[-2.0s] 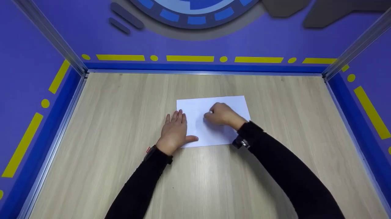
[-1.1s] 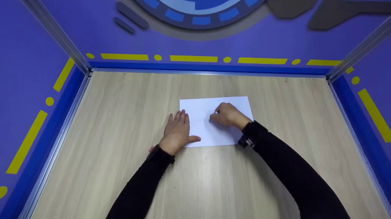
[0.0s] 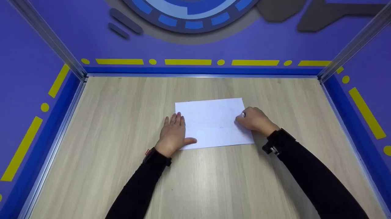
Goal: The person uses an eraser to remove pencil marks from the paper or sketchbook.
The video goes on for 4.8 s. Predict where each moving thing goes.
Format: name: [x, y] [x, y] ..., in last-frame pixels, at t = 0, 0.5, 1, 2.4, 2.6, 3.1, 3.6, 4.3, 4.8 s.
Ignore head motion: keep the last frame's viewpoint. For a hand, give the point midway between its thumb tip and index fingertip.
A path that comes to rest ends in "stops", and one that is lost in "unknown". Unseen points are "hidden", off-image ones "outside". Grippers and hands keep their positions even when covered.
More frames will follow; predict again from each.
small white eraser: [242, 116] [238, 113] [214, 115] [236, 114] [238, 114] [245, 115] [220, 118] [192, 126] [204, 123]
right hand: [246, 123] [238, 121] [216, 122] [239, 121] [241, 121] [247, 122] [222, 126] [195, 133] [207, 131]

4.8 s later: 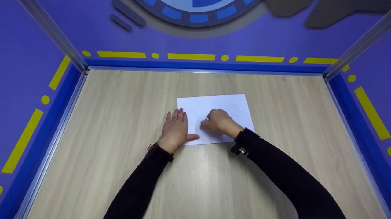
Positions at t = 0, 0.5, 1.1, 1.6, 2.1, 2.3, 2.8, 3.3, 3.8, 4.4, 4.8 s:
small white eraser: [206, 120] [225, 119] [248, 119] [253, 115] [233, 118] [220, 118] [205, 120] [226, 119] [250, 120] [258, 112] [246, 113]
right hand: [209, 128] [229, 126] [252, 126] [254, 122] [235, 124] [223, 124] [208, 127] [229, 127] [253, 128] [259, 118] [247, 119]

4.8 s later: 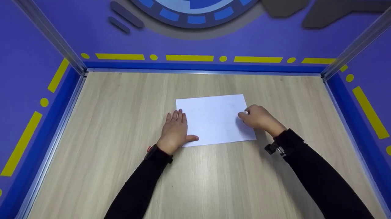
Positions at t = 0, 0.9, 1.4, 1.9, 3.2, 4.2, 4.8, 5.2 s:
small white eraser: [245, 113] [199, 115] [211, 114] [244, 113] [234, 117] [206, 125] [226, 124] [241, 123]
right hand: [245, 120] [201, 122] [213, 122] [245, 120] [237, 124] [208, 133] [230, 131] [243, 130]

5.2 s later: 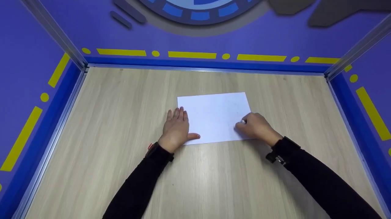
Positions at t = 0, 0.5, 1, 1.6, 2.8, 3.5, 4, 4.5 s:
small white eraser: [243, 122] [251, 121] [254, 117] [231, 121] [248, 121] [248, 120] [232, 122] [235, 122]
right hand: [245, 129] [252, 128] [256, 124] [235, 128] [250, 128] [249, 125] [235, 129] [238, 129]

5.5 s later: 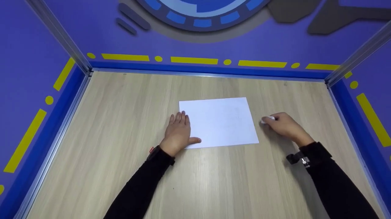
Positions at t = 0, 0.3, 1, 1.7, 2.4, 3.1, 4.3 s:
small white eraser: [269, 119] [264, 120] [199, 121] [216, 121] [250, 121] [251, 115] [211, 114]
right hand: [267, 126] [263, 127] [202, 128] [219, 128] [253, 128] [249, 122] [213, 122]

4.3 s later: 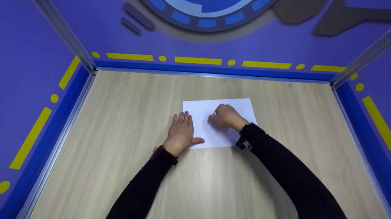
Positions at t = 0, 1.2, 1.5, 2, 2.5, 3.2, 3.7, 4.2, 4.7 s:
small white eraser: [214, 114] [249, 115] [242, 114] [210, 109] [201, 109] [242, 107] [252, 109] [267, 112] [273, 113]
right hand: [216, 123] [250, 122] [243, 121] [212, 116] [203, 117] [242, 113] [252, 114] [268, 118] [272, 119]

